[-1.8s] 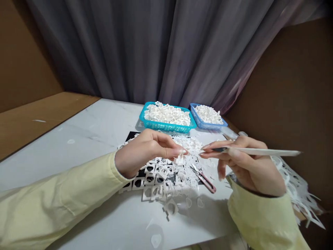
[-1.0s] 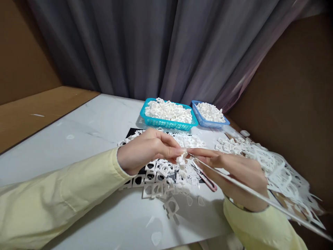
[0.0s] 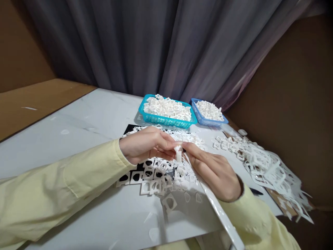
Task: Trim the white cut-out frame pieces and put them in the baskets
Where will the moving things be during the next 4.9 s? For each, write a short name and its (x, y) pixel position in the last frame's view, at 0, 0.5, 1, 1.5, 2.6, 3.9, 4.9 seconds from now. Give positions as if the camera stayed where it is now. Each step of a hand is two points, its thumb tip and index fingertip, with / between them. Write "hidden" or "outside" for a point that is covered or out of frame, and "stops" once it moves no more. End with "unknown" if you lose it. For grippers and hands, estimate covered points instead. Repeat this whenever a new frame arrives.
craft knife with white wrapped handle: (209, 194) (205, 194) (235, 162) (242, 169) (222, 192) (244, 168) (219, 189)
white cut-out frame piece: (178, 153) (179, 152) (183, 154) (187, 150) (182, 153) (186, 150) (181, 153)
left hand: (184, 148)/(182, 151) (183, 149)/(180, 151) (190, 148)/(186, 154) (192, 147)/(188, 150) (189, 146)/(185, 154) (191, 149)/(186, 154) (188, 147)/(185, 152)
right hand: (197, 164)/(183, 155) (193, 165)/(183, 163) (203, 149)/(205, 156) (206, 158)/(215, 167) (203, 167)/(195, 169) (204, 156)/(215, 168) (198, 163)/(194, 166)

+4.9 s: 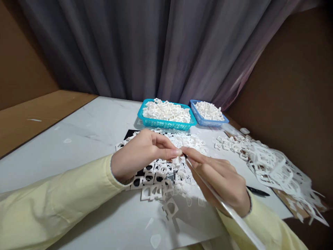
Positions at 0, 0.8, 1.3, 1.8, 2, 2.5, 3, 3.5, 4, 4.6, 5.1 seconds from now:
craft knife with white wrapped handle: (217, 197) (222, 188) (231, 187) (236, 185) (235, 188) (211, 198) (238, 185) (249, 203) (242, 207) (233, 164) (287, 138)
white cut-out frame piece: (177, 160) (177, 160) (177, 161) (177, 162) (177, 162) (176, 158) (184, 145) (187, 163) (191, 159) (187, 163) (188, 155)
left hand: (184, 153)/(182, 158) (182, 153)/(180, 159) (183, 155)/(180, 161) (184, 155)/(181, 159) (183, 156)/(181, 160) (183, 153)/(179, 157) (190, 156)/(185, 149) (193, 174)/(190, 167) (193, 167)/(187, 163) (190, 164)/(194, 165) (189, 156)/(189, 161)
right hand: (196, 169)/(191, 173) (195, 161)/(197, 170) (196, 168)/(201, 180) (198, 168)/(205, 182) (197, 168)/(205, 183) (192, 167)/(190, 175) (202, 158)/(203, 165) (217, 165)/(207, 152) (201, 165)/(198, 174) (191, 154)/(186, 177) (244, 120)/(210, 135)

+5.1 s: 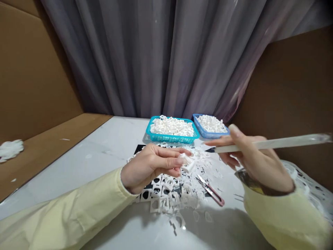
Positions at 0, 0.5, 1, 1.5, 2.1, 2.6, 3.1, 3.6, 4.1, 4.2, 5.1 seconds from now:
craft knife with white wrapped handle: (260, 145) (236, 150) (239, 166) (238, 178) (229, 190) (226, 191) (205, 192) (231, 187) (234, 186) (231, 189) (235, 182)
white cut-out frame piece: (186, 162) (186, 163) (186, 164) (185, 163) (183, 158) (182, 158) (177, 157) (180, 155) (180, 156) (179, 156) (174, 164)
left hand: (187, 163)/(187, 167) (184, 165)/(190, 163) (187, 168)/(187, 177) (187, 166)/(187, 176) (185, 162)/(190, 159) (186, 161)/(190, 163) (181, 157)/(186, 162) (185, 157)/(184, 171) (183, 158)/(187, 162) (183, 159)/(188, 156) (178, 165)/(176, 171)
right hand: (227, 133)/(205, 146) (196, 162)/(200, 158) (200, 173)/(204, 174) (198, 172)/(199, 175) (198, 172)/(191, 172) (198, 169)/(190, 172) (186, 165)/(183, 174) (191, 161)/(194, 172) (193, 166)/(194, 177) (191, 167)/(190, 176) (221, 170)/(214, 159)

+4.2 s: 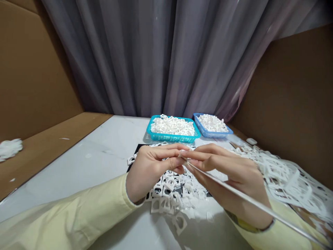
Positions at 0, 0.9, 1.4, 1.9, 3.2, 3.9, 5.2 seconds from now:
craft knife with white wrapped handle: (237, 192) (237, 183) (222, 194) (243, 177) (218, 203) (216, 205) (214, 204)
pink-handled thread snips: (212, 192) (212, 192) (209, 183) (220, 161) (179, 179) stops
white cut-out frame piece: (182, 157) (176, 165) (183, 178) (184, 178) (180, 183) stops
left hand: (185, 159)/(191, 157) (180, 166)/(178, 172) (184, 179)/(182, 187) (185, 181)/(184, 187) (182, 185)/(185, 185) stops
right hand: (195, 168)/(194, 177) (223, 170)/(216, 159) (215, 186)/(211, 185) (227, 164)/(225, 162) (195, 185)/(193, 174) (197, 188)/(191, 173) (196, 188)/(191, 172)

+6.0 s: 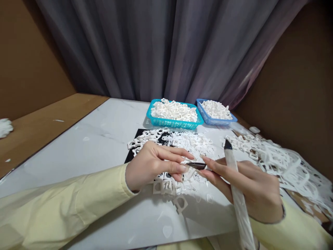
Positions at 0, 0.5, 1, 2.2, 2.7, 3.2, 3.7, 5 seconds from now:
craft knife with white wrapped handle: (237, 192) (238, 192) (240, 181) (228, 176) (227, 167) (201, 144) (220, 137) (199, 172)
pink-handled thread snips: (206, 167) (206, 167) (215, 160) (214, 170) (215, 168) (213, 171) (213, 171) hidden
white cut-out frame piece: (186, 165) (186, 166) (177, 144) hidden hidden hidden hidden hidden
white cut-out frame piece: hidden hidden hidden hidden hidden hidden (205, 132) (182, 158)
left hand: (188, 171)/(188, 175) (190, 172)/(190, 174) (180, 146)/(177, 150) (152, 150)/(134, 159) (141, 153)/(135, 161) (142, 154)/(134, 162) (143, 153)/(134, 163) (177, 165)/(184, 155)
right hand: (208, 172)/(206, 160) (209, 173)/(206, 161) (210, 166)/(209, 161) (218, 163)/(221, 173) (215, 154)/(216, 158) (191, 143)/(190, 137) (207, 133)/(206, 129) (181, 159)/(179, 156)

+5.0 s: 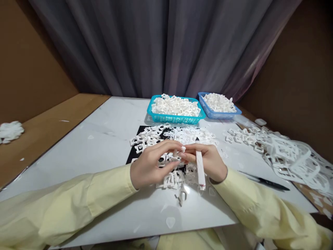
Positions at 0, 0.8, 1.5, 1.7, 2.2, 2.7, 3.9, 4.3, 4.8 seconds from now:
craft knife with white wrapped handle: (200, 167) (196, 164) (219, 151) (211, 155) (211, 164) (206, 178) (205, 170) (210, 173) (208, 176)
white cut-out frame piece: (182, 153) (175, 162) (171, 161) (172, 160) (171, 161) (171, 159) (172, 164) (171, 159) (172, 159)
left hand: (178, 160)/(184, 150) (178, 153)/(179, 160) (176, 152)/(173, 159) (176, 151)/(173, 157) (176, 152)/(175, 157) (176, 151)/(173, 156) (178, 154)/(173, 161) (177, 151)/(173, 157) (176, 151)/(172, 157)
right hand: (182, 155)/(180, 151) (179, 160)/(183, 157) (193, 144)/(187, 150) (186, 157)/(185, 154) (185, 162)/(183, 162) (187, 166)/(180, 161) (187, 155)/(184, 159) (185, 162)/(187, 169) (184, 162)/(184, 168)

